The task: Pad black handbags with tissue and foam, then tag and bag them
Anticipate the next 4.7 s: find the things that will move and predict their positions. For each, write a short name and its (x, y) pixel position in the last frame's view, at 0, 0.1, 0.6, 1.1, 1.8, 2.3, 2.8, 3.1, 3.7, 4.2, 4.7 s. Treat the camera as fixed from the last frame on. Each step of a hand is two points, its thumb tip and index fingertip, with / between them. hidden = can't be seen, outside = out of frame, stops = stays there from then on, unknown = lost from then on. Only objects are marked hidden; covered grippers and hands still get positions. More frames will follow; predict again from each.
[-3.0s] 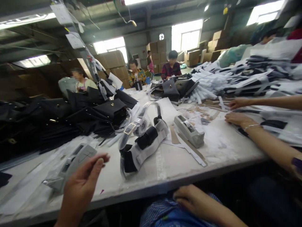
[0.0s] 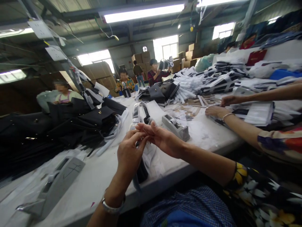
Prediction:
hang tag with string: (148, 144) (150, 144) (159, 141) (172, 156) (167, 156) (166, 166) (162, 159) (173, 157) (140, 142) (144, 148) (124, 144)
left hand: (150, 138)/(149, 137) (149, 137)/(149, 138) (166, 139)/(161, 138) (162, 132)/(161, 136) (157, 138)/(154, 146) (152, 131)/(153, 134) (154, 132)/(158, 135) (135, 140)/(140, 141) (137, 146)/(138, 145) (113, 153)/(118, 148) (126, 151)/(128, 140)
right hand: (152, 121)/(137, 125) (156, 124)/(143, 125) (170, 128)/(155, 124) (179, 144)/(174, 135) (173, 158)/(169, 151) (170, 170)/(168, 159) (160, 160)/(154, 149) (164, 147)/(159, 150) (136, 140)/(136, 144) (150, 151)/(150, 146) (125, 148)/(120, 136)

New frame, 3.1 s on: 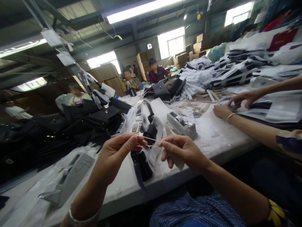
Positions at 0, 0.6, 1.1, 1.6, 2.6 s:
hang tag with string: (174, 156) (141, 140) (145, 146) (125, 142) (123, 156)
left hand: (133, 138)/(139, 139) (138, 144)/(141, 143) (114, 151)/(120, 146) (126, 149)/(128, 138) (128, 160)/(125, 148)
right hand: (164, 145)/(159, 148) (137, 138)/(138, 142) (151, 149)/(151, 144) (125, 146)/(121, 134) (124, 152)/(120, 134)

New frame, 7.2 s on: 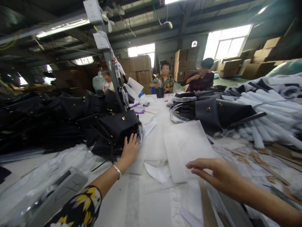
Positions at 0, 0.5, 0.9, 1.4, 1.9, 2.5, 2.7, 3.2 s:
black handbag with plastic-covered handle: (118, 129) (113, 123) (114, 133) (114, 150) (151, 83) (160, 99) stops
left hand: (139, 150)/(139, 141) (130, 127)/(127, 126) unknown
right hand: (192, 169)/(186, 168) (203, 191)/(195, 188) (182, 181)/(175, 178) (138, 170)/(109, 180) (143, 92)/(142, 99) (200, 116)/(192, 116) (199, 119)/(196, 119) unknown

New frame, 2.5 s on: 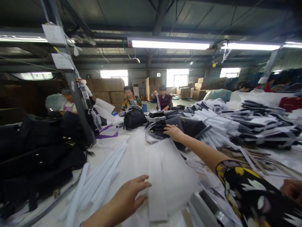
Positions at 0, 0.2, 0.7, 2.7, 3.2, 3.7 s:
left hand: (144, 198)/(152, 186) (141, 214)/(152, 201) (146, 220)/(151, 192) unknown

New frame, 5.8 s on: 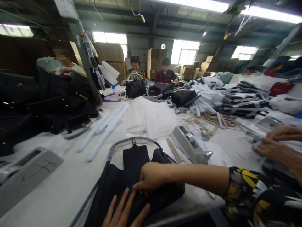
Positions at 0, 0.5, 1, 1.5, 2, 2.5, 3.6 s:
white foam sheet: (160, 119) (159, 118) (152, 110) (133, 183) (137, 187) (137, 186) (134, 184)
right hand: (134, 184)/(145, 190) (170, 116)/(174, 115) (157, 129)/(155, 128) (152, 210)/(132, 193) (150, 214)/(132, 198) (150, 187)/(142, 185) (149, 193)/(140, 189)

